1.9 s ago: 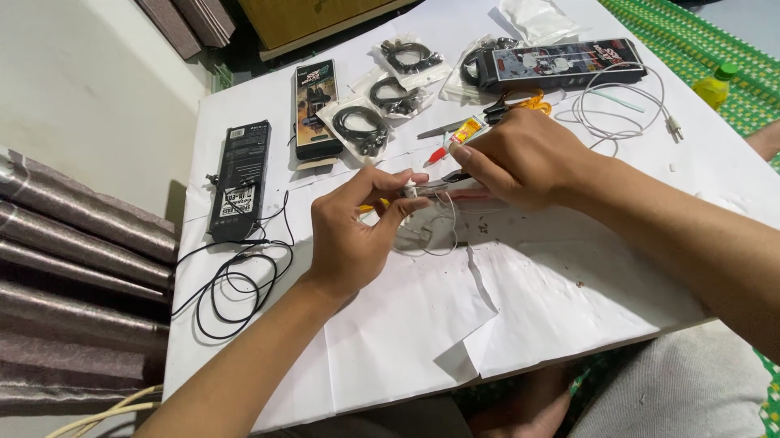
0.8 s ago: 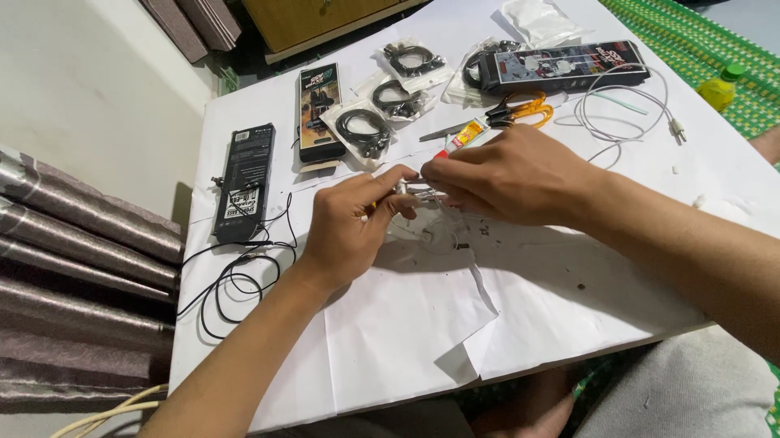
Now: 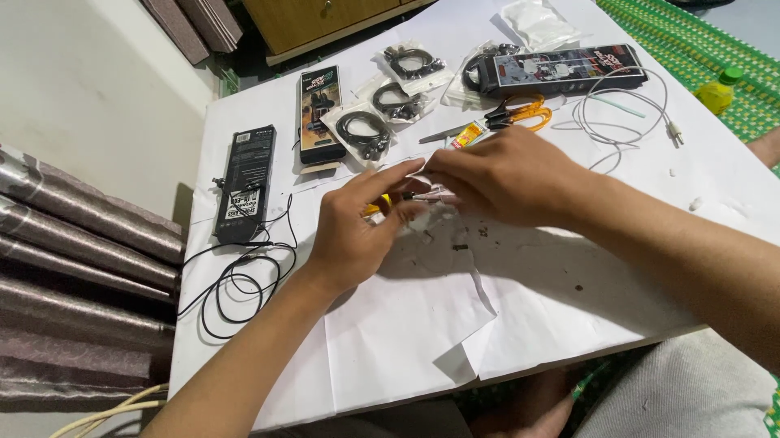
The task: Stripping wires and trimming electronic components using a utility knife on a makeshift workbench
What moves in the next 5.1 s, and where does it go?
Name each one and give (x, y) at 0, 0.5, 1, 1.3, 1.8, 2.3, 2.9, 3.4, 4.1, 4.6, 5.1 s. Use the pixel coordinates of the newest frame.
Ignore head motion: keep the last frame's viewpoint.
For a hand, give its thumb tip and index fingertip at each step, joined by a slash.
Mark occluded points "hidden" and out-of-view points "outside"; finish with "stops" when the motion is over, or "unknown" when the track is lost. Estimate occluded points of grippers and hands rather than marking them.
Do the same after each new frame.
white wired earphones: (414, 195) (436, 203) (440, 196) (426, 184) (416, 175) (426, 171) (414, 177) (417, 183) stops
black and yellow utility knife: (435, 179) (468, 150) (472, 155) (475, 155) (485, 153) (475, 174) (468, 155) (461, 172) (467, 170) stops
left hand: (423, 204)/(419, 159) (421, 217)/(426, 202) (422, 206)/(429, 192) (421, 186)/(423, 180) (408, 176)/(415, 167) (425, 188)/(420, 151) (422, 189)/(403, 152) (425, 196)/(400, 148) (424, 196)/(390, 136) stops
right hand: (440, 182)/(419, 173) (462, 150)/(467, 161) (463, 156)/(472, 172) (464, 161)/(460, 168) (459, 170)/(457, 156) (451, 187)/(446, 178) (455, 161)/(481, 170) (447, 186)/(456, 205) (449, 185)/(445, 199) (450, 185)/(443, 193) (449, 188)/(452, 202)

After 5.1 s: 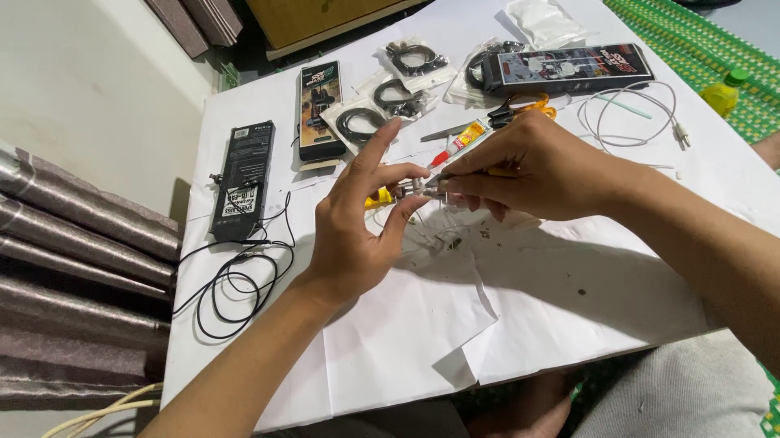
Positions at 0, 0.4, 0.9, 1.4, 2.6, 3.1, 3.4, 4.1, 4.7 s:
white wired earphones: (418, 186) (418, 185) (416, 181) (414, 187) (426, 193) (424, 188) (420, 194) (410, 197) (411, 202)
black and yellow utility knife: (473, 174) (470, 177) (469, 175) (466, 182) (476, 185) (471, 179) (466, 177) (455, 184) (468, 203)
left hand: (424, 195)/(390, 128) (424, 194)/(393, 126) (422, 193)/(388, 130) (416, 194)/(392, 131) (429, 206)/(429, 144) (438, 200)/(427, 174) (422, 180)/(420, 171) (412, 168)/(420, 178) (422, 167)/(433, 185)
right hand: (449, 188)/(452, 203) (453, 192)/(446, 194) (450, 191)/(432, 183) (447, 198)/(424, 185) (460, 194)/(452, 209) (458, 187)/(451, 209) (455, 186)/(438, 202) (447, 192)/(434, 211) (433, 195)/(439, 228)

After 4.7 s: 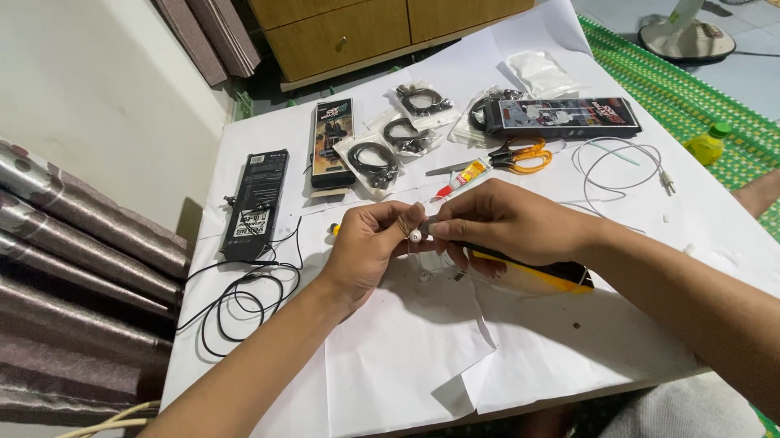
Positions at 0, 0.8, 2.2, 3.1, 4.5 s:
white wired earphones: (416, 235) (414, 227) (427, 232) (420, 218) (427, 217)
black and yellow utility knife: (469, 238) (478, 246) (475, 215) (461, 222) (444, 218)
left hand: (427, 203)/(436, 219) (418, 199)/(424, 212) (419, 214)/(419, 254) (414, 198)/(420, 232) (419, 209)/(426, 215)
right hand: (437, 229)/(441, 261) (443, 230)/(442, 255) (439, 236)/(462, 261) (446, 220)/(443, 258) (447, 221)/(469, 246)

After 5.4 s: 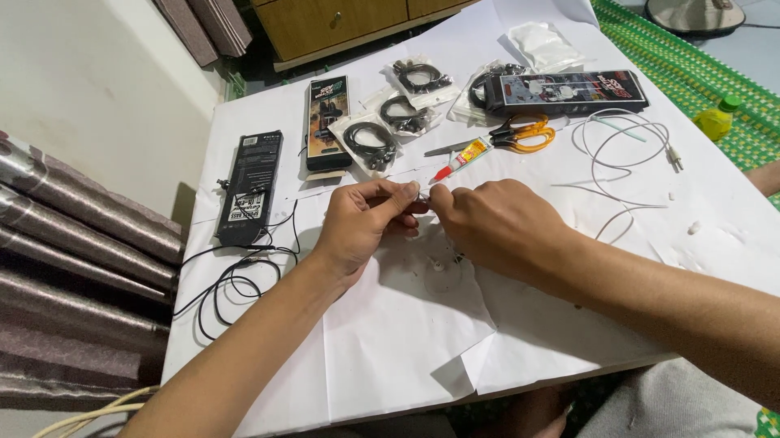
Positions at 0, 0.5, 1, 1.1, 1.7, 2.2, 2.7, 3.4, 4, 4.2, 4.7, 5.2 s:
left hand: (417, 185)/(417, 195) (421, 192)/(425, 185) (423, 195)/(426, 185) (424, 196)/(427, 187) (424, 197)/(426, 184) (426, 211)/(424, 199) (430, 211)/(426, 196) (424, 195)/(434, 181) (427, 202)/(434, 181) (428, 203)/(431, 184) stops
right hand: (467, 216)/(459, 212) (455, 207)/(464, 220) (455, 207)/(467, 222) (455, 209)/(466, 223) (455, 208)/(462, 221) (455, 216)/(466, 227) (459, 217)/(467, 226) (453, 205)/(461, 227) (452, 205)/(460, 224) (460, 207)/(464, 221) (465, 212)/(474, 225) (461, 209)/(474, 229)

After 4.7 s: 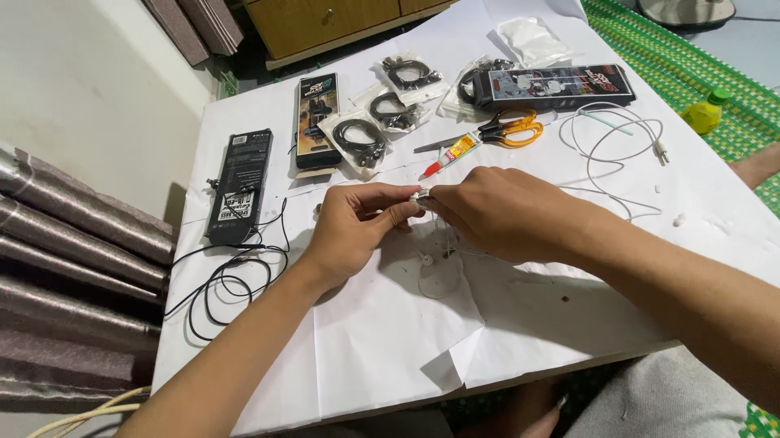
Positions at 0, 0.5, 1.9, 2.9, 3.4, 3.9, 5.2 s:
white wired earphones: (418, 197) (421, 198) (400, 183) (402, 194) stops
black and yellow utility knife: (429, 198) (430, 197) (409, 181) (417, 193) stops
left hand: (418, 204)/(418, 188) (416, 201)/(421, 186) (398, 191)/(401, 173) (403, 198)/(406, 182) (406, 201)/(407, 179) (407, 201)/(411, 180) (403, 196)/(411, 180)
right hand: (450, 209)/(460, 222) (446, 207)/(460, 226) (420, 192)/(430, 199) (433, 196)/(439, 208) (433, 197)/(432, 209) stops

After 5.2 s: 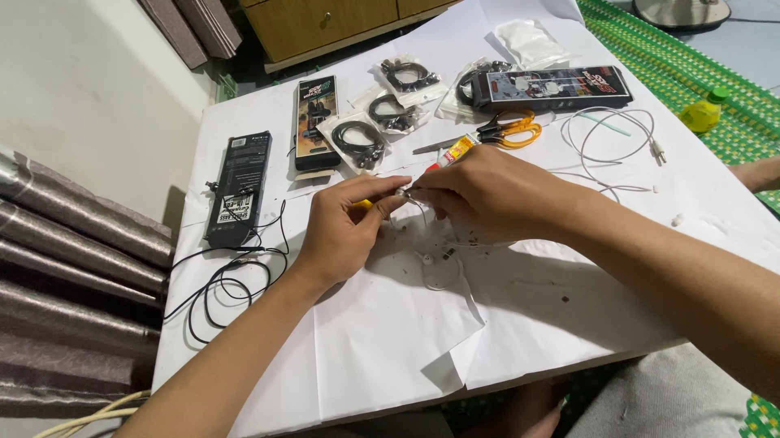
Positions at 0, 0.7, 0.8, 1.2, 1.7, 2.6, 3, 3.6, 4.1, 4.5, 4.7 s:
black and yellow utility knife: (417, 187) (419, 189) (421, 186) (436, 194) (443, 185) (442, 182) (425, 192) (415, 192) stops
left hand: (403, 196)/(411, 180) (400, 196)/(411, 178) (401, 199)/(410, 175) (405, 193)/(410, 191) (396, 183)/(401, 180) (405, 203)/(395, 176) (408, 208)/(399, 185) (409, 206)/(400, 183) stops
right hand: (431, 197)/(432, 210) (427, 196)/(429, 208) (428, 195)/(427, 202) (429, 202)/(430, 200) (440, 200)/(437, 196) (440, 196)/(426, 189) (435, 197)/(431, 195) (435, 198)/(427, 189) (436, 200)/(427, 192) (433, 191)/(419, 183) (430, 198)/(418, 194)

